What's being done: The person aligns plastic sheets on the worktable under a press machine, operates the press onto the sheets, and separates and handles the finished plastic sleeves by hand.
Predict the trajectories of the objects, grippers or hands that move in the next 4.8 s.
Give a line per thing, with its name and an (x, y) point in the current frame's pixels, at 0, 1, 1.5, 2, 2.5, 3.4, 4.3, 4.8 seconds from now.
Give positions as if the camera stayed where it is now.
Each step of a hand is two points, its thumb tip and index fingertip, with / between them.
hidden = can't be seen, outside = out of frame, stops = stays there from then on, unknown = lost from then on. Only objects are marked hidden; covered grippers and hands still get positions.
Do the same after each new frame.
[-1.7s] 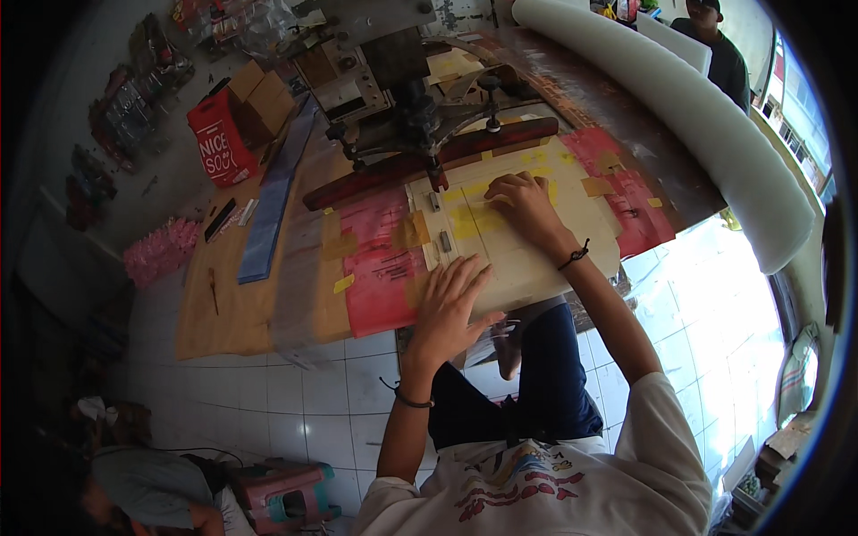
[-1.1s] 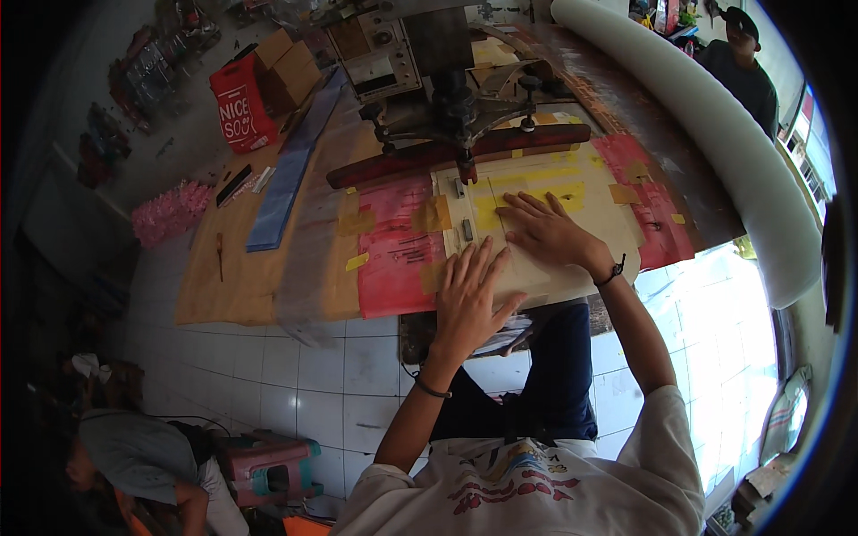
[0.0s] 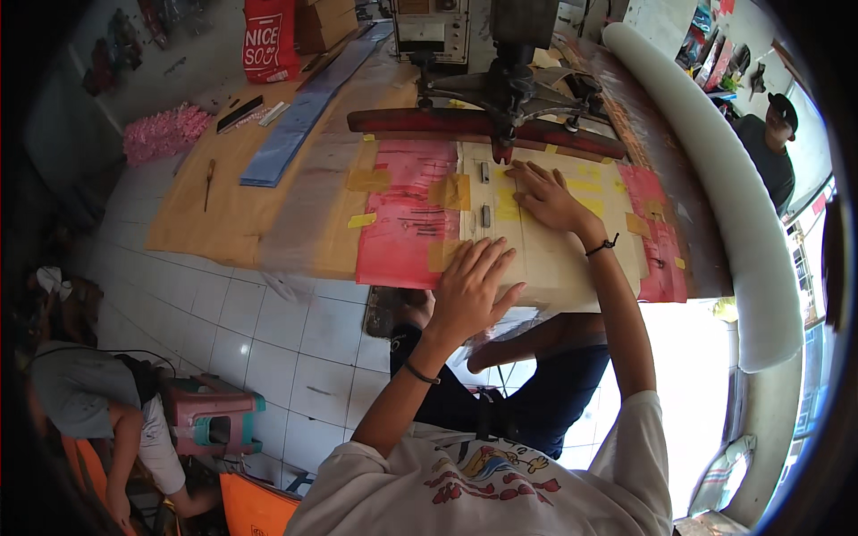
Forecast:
right hand: (517, 197)/(510, 173) (497, 171)/(512, 168) (517, 195)/(516, 179) (542, 239)/(538, 216) (538, 241)/(535, 221) stops

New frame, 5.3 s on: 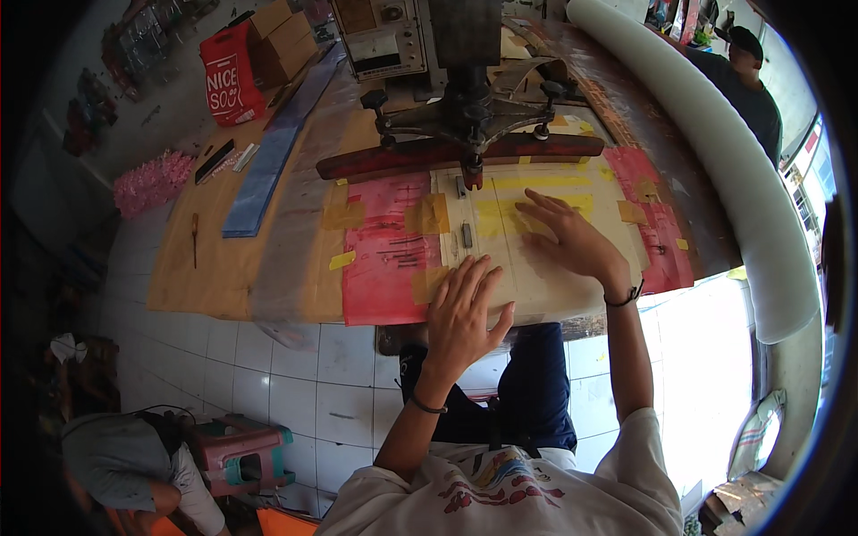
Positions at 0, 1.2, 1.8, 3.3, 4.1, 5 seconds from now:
left hand: (507, 303)/(496, 268) (499, 303)/(496, 273) (491, 329)/(476, 303) (489, 329)/(478, 302) (499, 330)/(490, 300) (491, 330)/(482, 302)
right hand: (527, 235)/(520, 206) (505, 215)/(496, 194) stops

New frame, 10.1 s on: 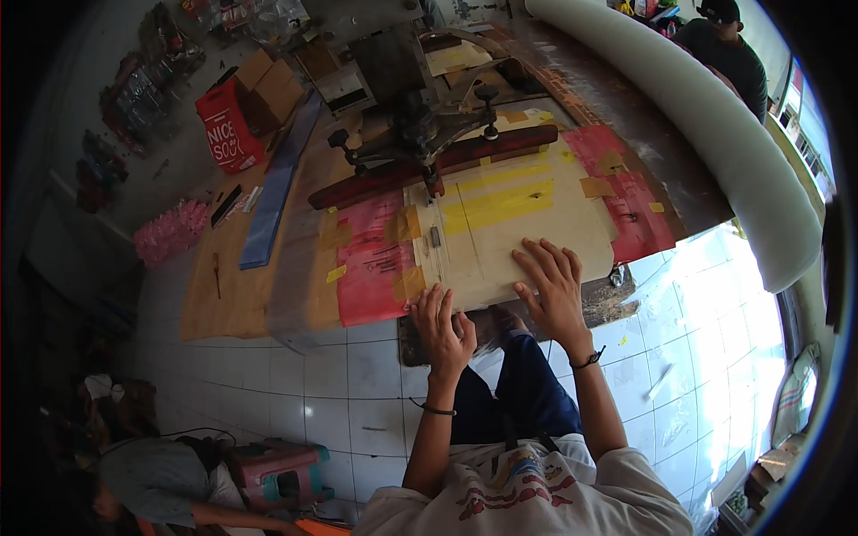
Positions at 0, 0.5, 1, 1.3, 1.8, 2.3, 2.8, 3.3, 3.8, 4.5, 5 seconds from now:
clear plastic sleeve: (476, 255) (475, 255) (476, 256) (476, 256) (479, 257) (483, 262) (496, 244) (493, 264) (492, 277) (485, 285) (476, 291)
left hand: (462, 313)/(450, 287) (477, 315)/(457, 290) (476, 316)/(454, 291) (473, 316)/(454, 290) (474, 315)/(458, 290) (501, 222)/(491, 196) (499, 209)/(494, 203) (493, 225)/(486, 202) (474, 240)/(477, 214) (457, 257)/(452, 224) (452, 267)/(439, 231)
right hand: (514, 285)/(517, 252) (510, 249)/(511, 231) (467, 232)/(461, 206) (471, 229)/(464, 204) (487, 237)/(482, 210) (508, 304)/(505, 272) (513, 299)/(517, 275) (518, 249)/(516, 229) (535, 239)/(514, 257) (568, 240)/(503, 255) (518, 257)/(500, 260)

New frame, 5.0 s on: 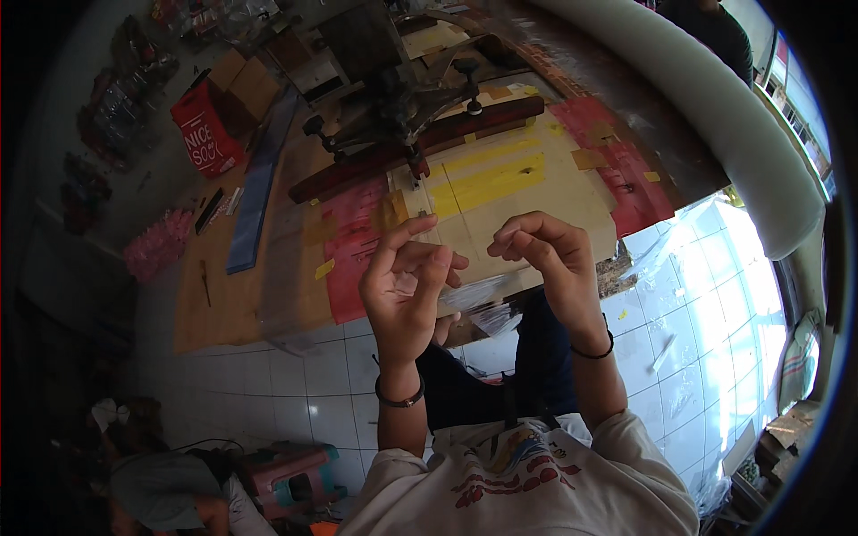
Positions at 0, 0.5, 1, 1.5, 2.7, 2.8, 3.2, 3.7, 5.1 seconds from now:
clear plastic sleeve: (473, 275) (470, 283) (468, 285) (470, 284) (441, 222) (441, 217) (415, 167) (376, 116) (608, 98)
left hand: (445, 251)/(427, 213) (438, 263)/(421, 226) (431, 262)/(413, 225) (463, 276)/(428, 222) (372, 137)/(310, 82) (375, 127)/(309, 74) (364, 22)/outside outside (579, 56)/(563, 55)
right hand: (516, 235)/(497, 239) (507, 243)/(494, 254) (512, 254)/(485, 252) (515, 246)/(503, 247) (472, 289)/(468, 280) (474, 287)/(471, 279) (468, 352)/(465, 345) (573, 327)/(574, 334) (739, 288)/(728, 304)

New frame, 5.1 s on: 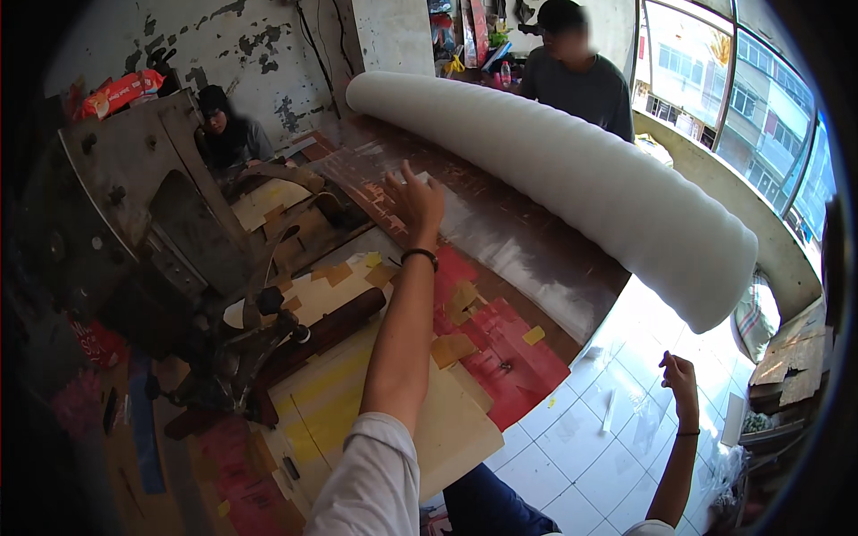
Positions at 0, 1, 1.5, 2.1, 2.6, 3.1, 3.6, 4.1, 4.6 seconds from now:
clear plastic sleeve: (469, 221) (516, 254) (247, 524) stops
clear plastic sheet: (174, 487) (174, 487) (174, 487) (174, 487) (174, 487) (177, 495) (171, 520) outside outside
left hand: (427, 180)/(411, 182) (516, 210)/(499, 179) outside outside (202, 515)/(182, 502) (188, 501)/(190, 507) (185, 529)/(182, 516) outside outside
right hand: (668, 353)/(660, 371) (621, 525)/(640, 523) (674, 416)/(717, 390) (495, 407)/(505, 395) (511, 484)/(515, 474) (429, 460)/(430, 450) (412, 486)/(407, 462) (411, 484)/(406, 458) outside

